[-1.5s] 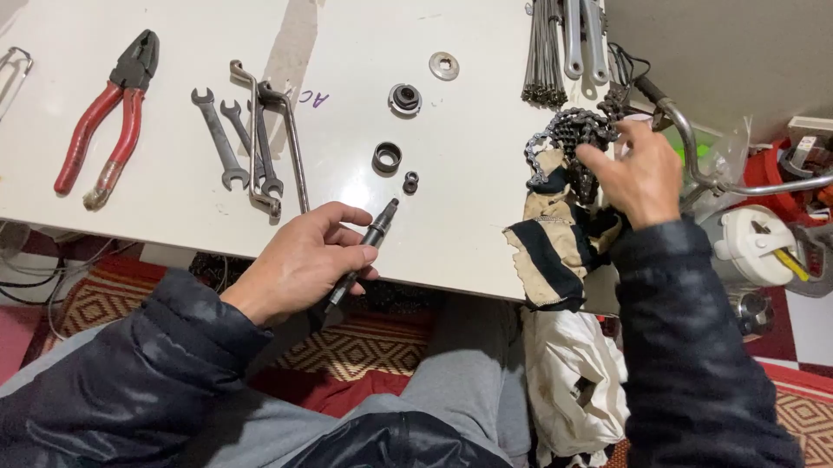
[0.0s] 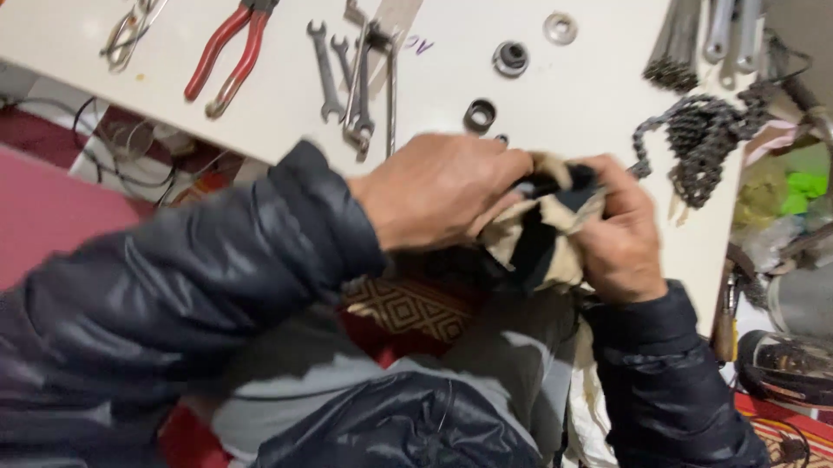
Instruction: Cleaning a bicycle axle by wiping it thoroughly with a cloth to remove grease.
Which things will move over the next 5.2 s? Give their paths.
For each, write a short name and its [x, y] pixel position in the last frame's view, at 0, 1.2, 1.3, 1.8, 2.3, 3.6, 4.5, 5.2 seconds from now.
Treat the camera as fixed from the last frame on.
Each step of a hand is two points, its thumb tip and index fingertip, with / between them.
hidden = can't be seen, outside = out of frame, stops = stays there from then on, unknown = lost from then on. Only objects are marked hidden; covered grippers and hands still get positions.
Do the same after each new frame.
dark metal bicycle axle: [521, 190] hidden hidden [516, 187] [576, 161] [591, 185] [614, 167] [615, 162]
black and beige striped cloth: [547, 227] [577, 198] [594, 190] [572, 173] [641, 180] [657, 158] [669, 154] [668, 145]
left hand: [521, 191]/[517, 168] [551, 167]/[547, 161] [536, 169]/[525, 166] [548, 160]/[534, 193] [586, 154]/[576, 185] [614, 180]/[607, 187] [632, 149]/[613, 183] [619, 165]/[603, 191]
right hand: [537, 211]/[555, 178] [600, 175]/[576, 138] [613, 173]/[602, 134] [580, 180]/[618, 119] [697, 168]/[700, 146] [686, 125]/[716, 118] [700, 145]/[664, 160] [715, 118]/[732, 96]

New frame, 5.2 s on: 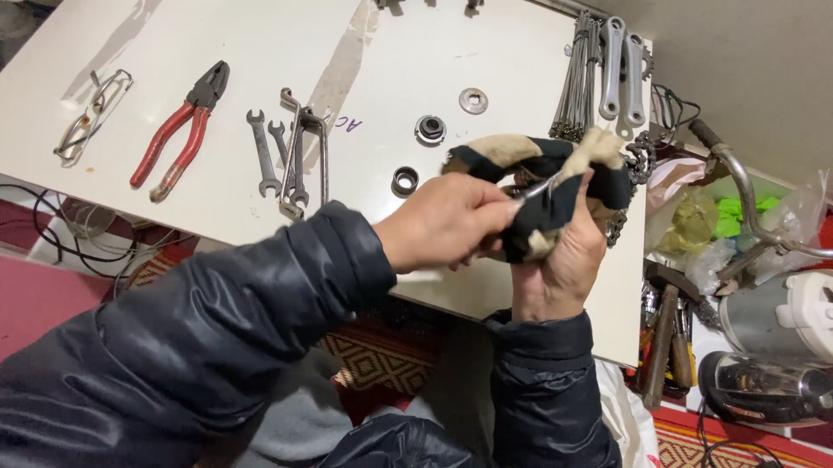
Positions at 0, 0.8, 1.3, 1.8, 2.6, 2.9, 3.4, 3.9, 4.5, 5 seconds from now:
dark metal bicycle axle: [510, 208] [502, 206] [508, 210] [503, 200] [509, 212] [504, 208] [501, 196] [493, 211] [482, 230] [479, 211]
black and beige striped cloth: [553, 189] [563, 189] [558, 189] [539, 188] [551, 188] [545, 191] [541, 192] [532, 188] [536, 189] [522, 202]
left hand: [512, 210]/[507, 234] [510, 208]/[494, 216] [509, 217]/[503, 222] [504, 208]/[502, 214] [503, 208]/[510, 230] [494, 203]/[504, 229] [499, 203]/[503, 206] [490, 205]/[502, 219] [502, 196]/[499, 227] [494, 188]/[496, 217]
right hand: [576, 165]/[586, 145] [588, 188]/[558, 164] [585, 174]/[573, 168] [557, 184]/[550, 170] [554, 182]/[572, 168] [544, 181]/[564, 176] [546, 167]/[561, 157] [547, 158]/[552, 155] [567, 159]/[558, 153] [545, 175]/[544, 162]

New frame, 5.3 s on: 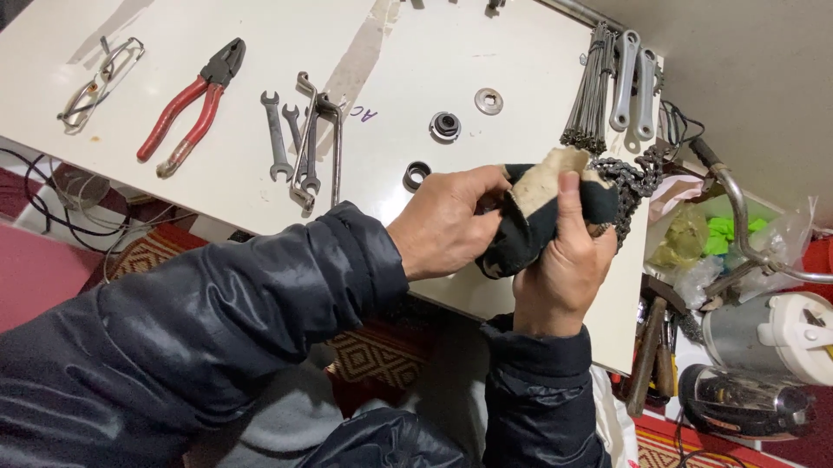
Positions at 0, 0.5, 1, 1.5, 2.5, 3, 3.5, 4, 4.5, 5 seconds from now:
dark metal bicycle axle: [492, 203] [504, 201] [518, 199] [496, 222] [508, 224] [480, 186] [485, 165] [484, 180] [516, 213] [515, 212]
black and beige striped cloth: [540, 208] [550, 212] [581, 204] [535, 216] [535, 261] [510, 236] [504, 226] [558, 250] [539, 219] [532, 223]
left hand: [502, 208]/[515, 201] [507, 199]/[507, 216] [508, 201]/[510, 218] [511, 209]/[502, 240] [504, 226]/[469, 236] [505, 218]/[482, 206] [509, 201]/[493, 192] [496, 209]/[487, 197] [521, 225]/[523, 231] [509, 221]/[506, 211]
right hand: [573, 179]/[569, 172] [573, 187]/[571, 174] [624, 171]/[623, 158] [579, 192]/[582, 155] [546, 199]/[533, 199] [553, 189]/[550, 176] [500, 250]/[522, 207] [621, 246]/[610, 228] [571, 216]/[573, 183] [573, 202]/[574, 199]

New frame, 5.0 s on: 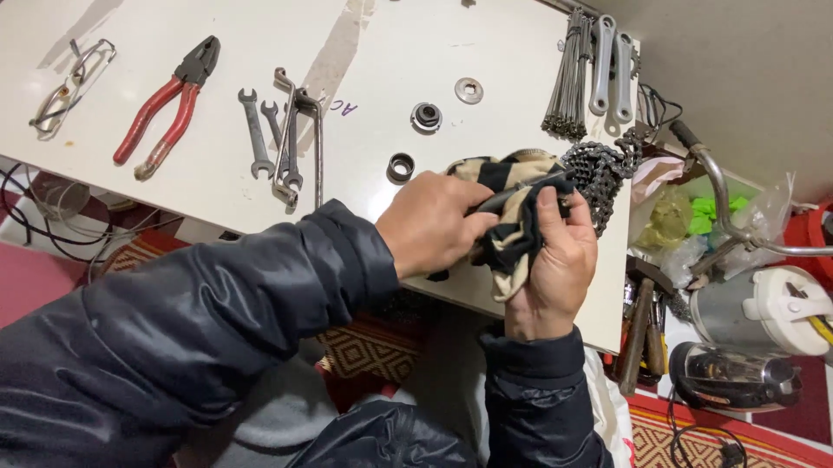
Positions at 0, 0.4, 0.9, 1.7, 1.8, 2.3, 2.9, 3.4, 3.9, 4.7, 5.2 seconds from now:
dark metal bicycle axle: [497, 204] [506, 233] [507, 216] [516, 202] [530, 195] [532, 196] [525, 191] [531, 202] [493, 184] [464, 171] [464, 204]
black and beige striped cloth: [514, 214] [532, 213] [524, 216] [516, 216] [518, 215] [513, 210] [507, 208] [509, 229] [478, 254] [486, 244] [492, 240]
left hand: [492, 213]/[489, 203] [527, 231]/[507, 257] [496, 238]/[485, 254] [496, 222]/[501, 219] [500, 218]/[513, 226] [498, 204]/[499, 208] [482, 197]/[488, 204] [503, 175]/[497, 181] [504, 167]/[497, 162] [462, 128]/[456, 156] [461, 201]/[444, 191]
right hand: [554, 191]/[554, 189] [583, 195]/[563, 192] [574, 208]/[568, 187] [583, 186]/[552, 195] [582, 196]/[535, 205] [567, 194]/[547, 193] [547, 188]/[532, 187] [565, 198]/[551, 184] [495, 213]/[486, 206] [544, 217]/[529, 223] [501, 230]/[507, 230]

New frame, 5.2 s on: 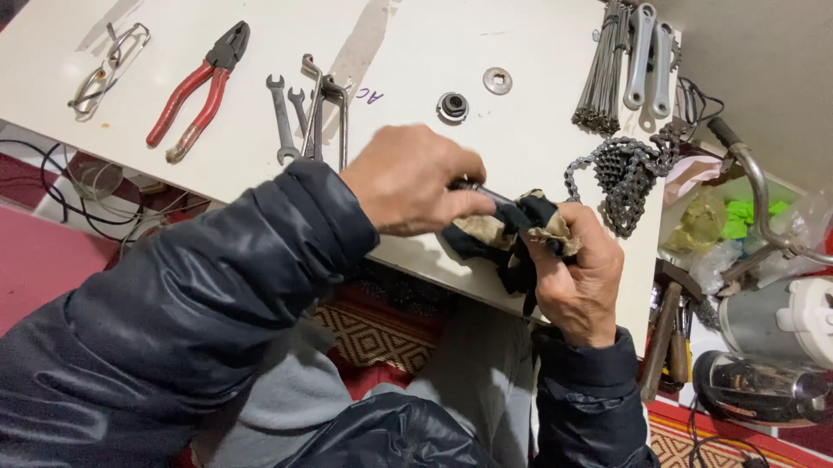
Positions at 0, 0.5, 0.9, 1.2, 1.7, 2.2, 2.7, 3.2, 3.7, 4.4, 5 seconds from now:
dark metal bicycle axle: [492, 199] [509, 205] [495, 219] [496, 205] [500, 225] [507, 211] [499, 205] [526, 218] [505, 213] [517, 203] [519, 205]
black and beige striped cloth: [518, 237] [520, 254] [508, 245] [518, 239] [530, 213] [538, 208] [530, 205] [554, 209] [534, 208] [547, 203] [549, 209]
left hand: [488, 195]/[472, 185] [511, 194]/[487, 176] [492, 213]/[475, 229] [484, 201]/[459, 204] [504, 218]/[490, 243] [508, 215]/[489, 232] [494, 212]/[473, 216] [528, 227]/[506, 255] [509, 219]/[487, 233] [507, 205]/[500, 235] [518, 210]/[507, 222]
right hand: [528, 227]/[535, 226] [548, 216]/[541, 213] [518, 235]/[533, 231] [550, 195]/[556, 203] [572, 213]/[562, 195] [573, 185]/[571, 182] [563, 187]/[564, 182] [611, 196]/[577, 224] [567, 187]/[568, 192] [577, 196]/[572, 190] [566, 190]/[579, 184]

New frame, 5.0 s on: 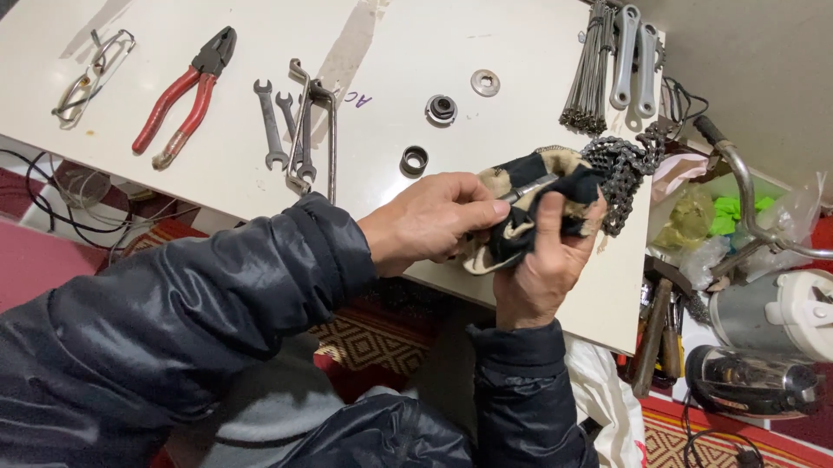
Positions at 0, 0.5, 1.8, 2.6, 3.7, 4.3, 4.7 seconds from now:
black and beige striped cloth: [534, 205] [542, 214] [527, 211] [523, 211] [535, 208] [526, 208] [530, 223]
left hand: [503, 208]/[494, 220] [505, 202]/[502, 208] [499, 197]/[495, 228] [507, 218]/[495, 251] [512, 211]/[487, 246] [506, 203]/[496, 216] [512, 188]/[506, 227]
right hand: [549, 187]/[562, 180] [582, 191]/[592, 180] [563, 200]/[578, 192] [586, 209]/[553, 192] [573, 208]/[581, 181] [593, 192]/[553, 171] [614, 198]/[562, 177]

